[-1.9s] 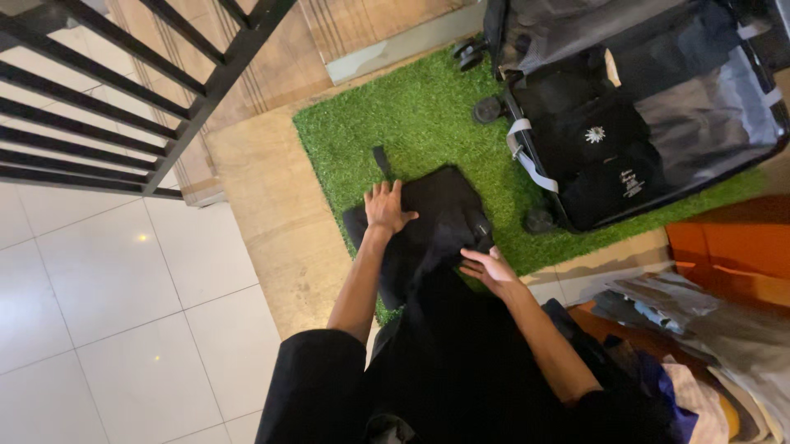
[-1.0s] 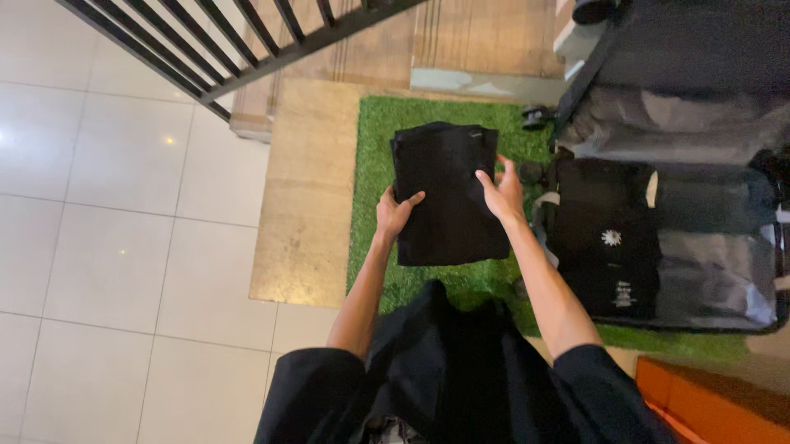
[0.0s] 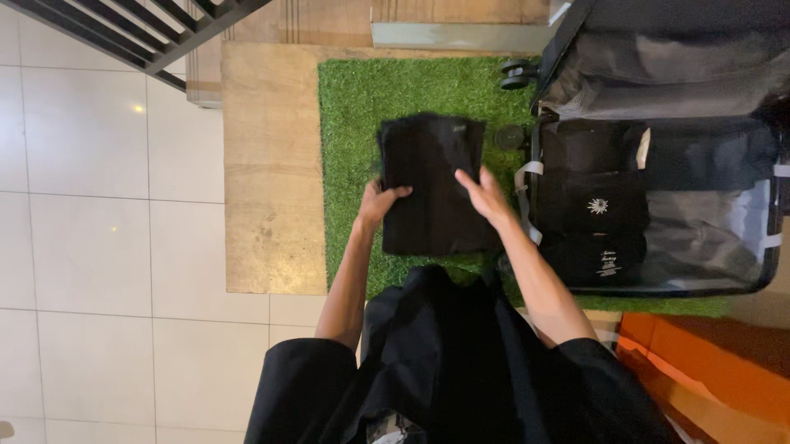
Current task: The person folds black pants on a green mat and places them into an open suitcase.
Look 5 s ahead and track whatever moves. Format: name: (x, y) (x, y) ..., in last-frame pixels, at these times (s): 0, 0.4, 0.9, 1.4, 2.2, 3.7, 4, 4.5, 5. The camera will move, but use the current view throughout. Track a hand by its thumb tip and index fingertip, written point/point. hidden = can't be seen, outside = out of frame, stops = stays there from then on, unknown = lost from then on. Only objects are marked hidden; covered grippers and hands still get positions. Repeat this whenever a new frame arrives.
black pants: (433, 185) (440, 132) (431, 216) (433, 192) (431, 191) (426, 175) (427, 189) stops
left hand: (409, 189)/(402, 177) (398, 159)/(384, 135) (384, 249)/(397, 216) (413, 203)/(390, 207) (411, 187)/(383, 160) (418, 173)/(406, 139) (423, 179)/(405, 153) (417, 186)/(405, 156) (413, 186)/(401, 150)
right hand: (458, 172)/(466, 160) (474, 155)/(475, 136) (459, 244)/(458, 226) (454, 207)/(472, 198) (450, 181)/(485, 172) (432, 175)/(450, 140) (433, 182)/(449, 150) (437, 190)/(450, 154) (427, 190)/(437, 159)

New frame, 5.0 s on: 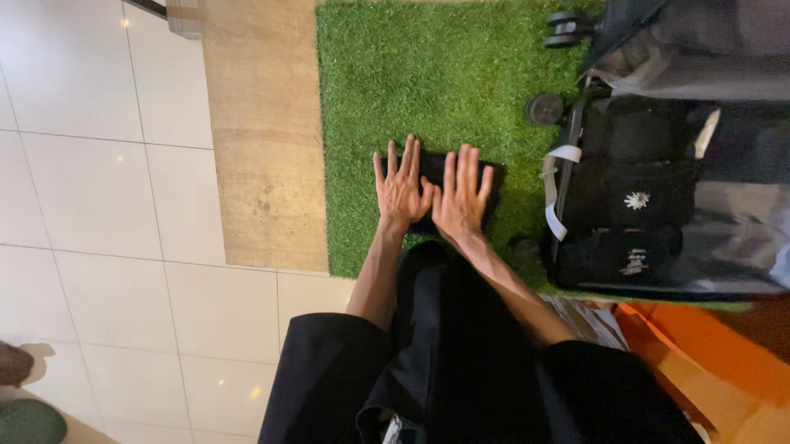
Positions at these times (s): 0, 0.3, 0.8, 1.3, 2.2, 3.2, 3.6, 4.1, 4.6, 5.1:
black pants: (439, 192) (445, 197) (436, 220) (434, 221) (436, 223) (426, 223) (417, 228) (416, 225) (422, 210) (411, 229)
left hand: (424, 181)/(413, 140) (426, 184)/(420, 149) (399, 236)/(381, 214) (386, 227)/(376, 213) (388, 205)/(394, 206) (381, 204)/(377, 205) (420, 226)/(413, 191) (402, 219)/(407, 185) (403, 210)/(405, 170) (402, 223)/(354, 190)
right hand: (440, 187)/(454, 154) (434, 199)/(449, 164) (445, 225)/(463, 194) (407, 251)/(411, 206) (402, 243)/(411, 210) (398, 238)/(406, 204) (415, 225)/(425, 193) (430, 219)/(445, 187) (432, 208)/(448, 173) (433, 225)/(464, 199)

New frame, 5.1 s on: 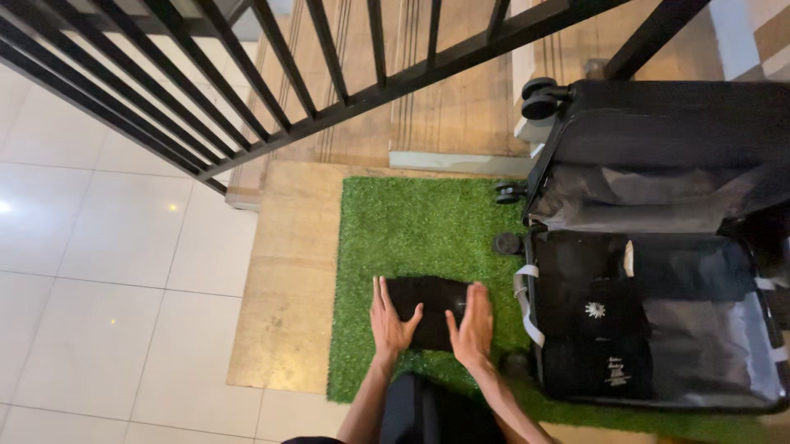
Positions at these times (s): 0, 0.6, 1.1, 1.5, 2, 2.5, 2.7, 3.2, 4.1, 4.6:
black pants: (430, 312) (428, 312) (427, 343) (431, 355) (517, 385) (637, 430) (644, 432) (613, 407) (703, 354) (723, 332)
left hand: (422, 305)/(382, 275) (409, 326)/(382, 305) (397, 354)/(378, 335) (399, 366)/(387, 344) (484, 394)/(466, 357) (609, 442)/(575, 393) outside/(581, 402) (578, 412)/(550, 372) (668, 369)/(625, 338) (681, 347)/(651, 313)
right hand: (448, 310)/(473, 285) (444, 328)/(477, 307) (459, 351)/(478, 344) (467, 378)/(482, 357) (566, 426)/(585, 398) outside outside outside/(675, 424) (764, 383)/(765, 363) (786, 359)/outside

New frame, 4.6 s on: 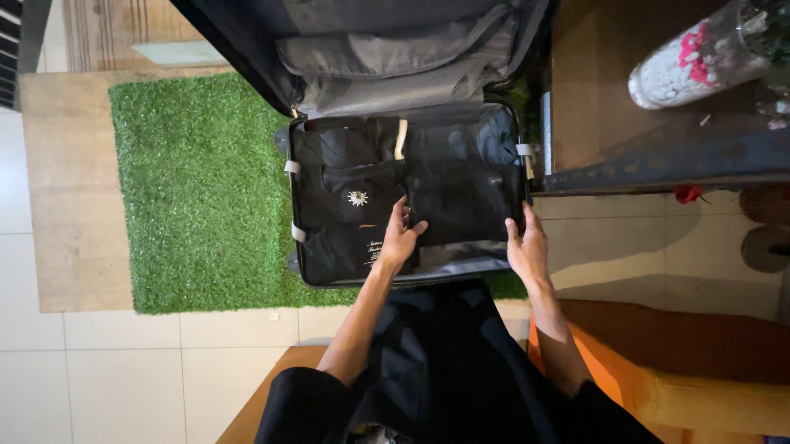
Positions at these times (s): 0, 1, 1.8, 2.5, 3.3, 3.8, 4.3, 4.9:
left hand: (426, 223)/(408, 195) (430, 234)/(410, 200) (398, 212)/(395, 183) (404, 207)/(383, 181) (398, 202)/(401, 168) (404, 207)/(402, 167) (436, 243)/(439, 183) (439, 244)/(440, 181)
right hand: (510, 219)/(526, 201) (434, 249)/(427, 193) (451, 229)/(441, 190) (444, 227)/(426, 194) (439, 246)/(425, 198) (441, 243)/(424, 194) (487, 225)/(487, 181) (473, 225)/(483, 171)

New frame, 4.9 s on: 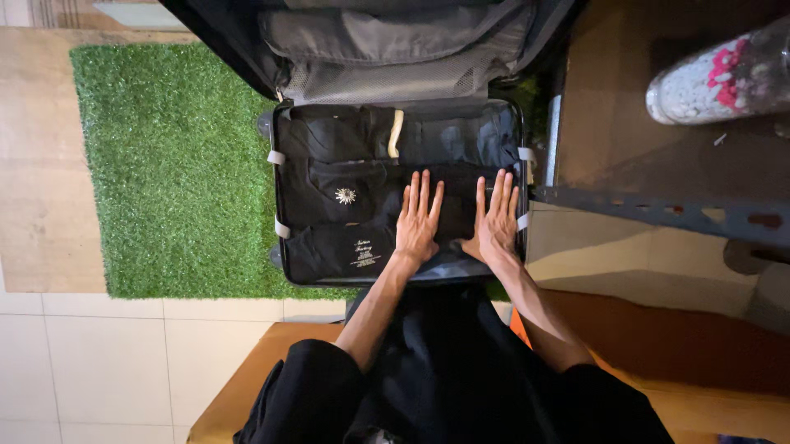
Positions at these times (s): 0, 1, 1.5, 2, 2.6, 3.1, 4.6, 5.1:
left hand: (434, 244)/(439, 179) (459, 201)/(446, 164) (464, 207)/(452, 167) (413, 240)/(421, 197) (402, 227)/(398, 195) (402, 226)/(397, 196) (457, 204)/(450, 163) (458, 207)/(450, 164)
right hand: (470, 225)/(487, 171) (466, 192)/(477, 160) (467, 198)/(478, 164) (459, 242)/(458, 190) (440, 244)/(417, 201) (444, 242)/(422, 206) (463, 197)/(487, 165) (462, 202)/(485, 169)

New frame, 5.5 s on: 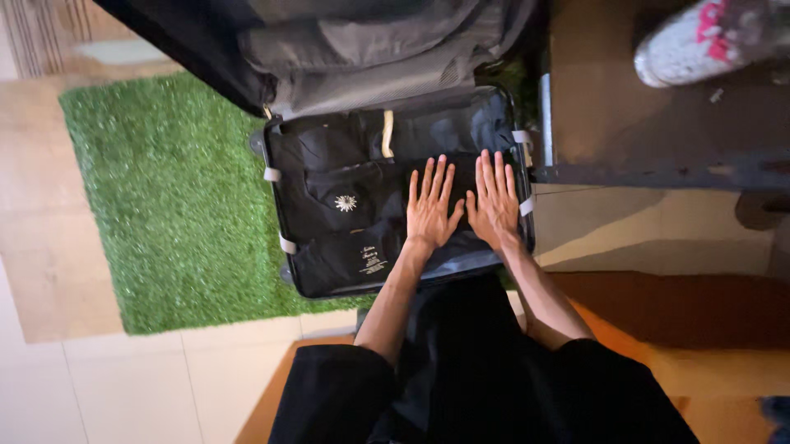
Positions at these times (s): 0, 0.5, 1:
left hand: (462, 203)/(450, 164) (437, 232)/(439, 194) (384, 264)/(387, 227)
right hand: (470, 193)/(482, 157) (457, 222)/(471, 193) (385, 295)/(394, 285)

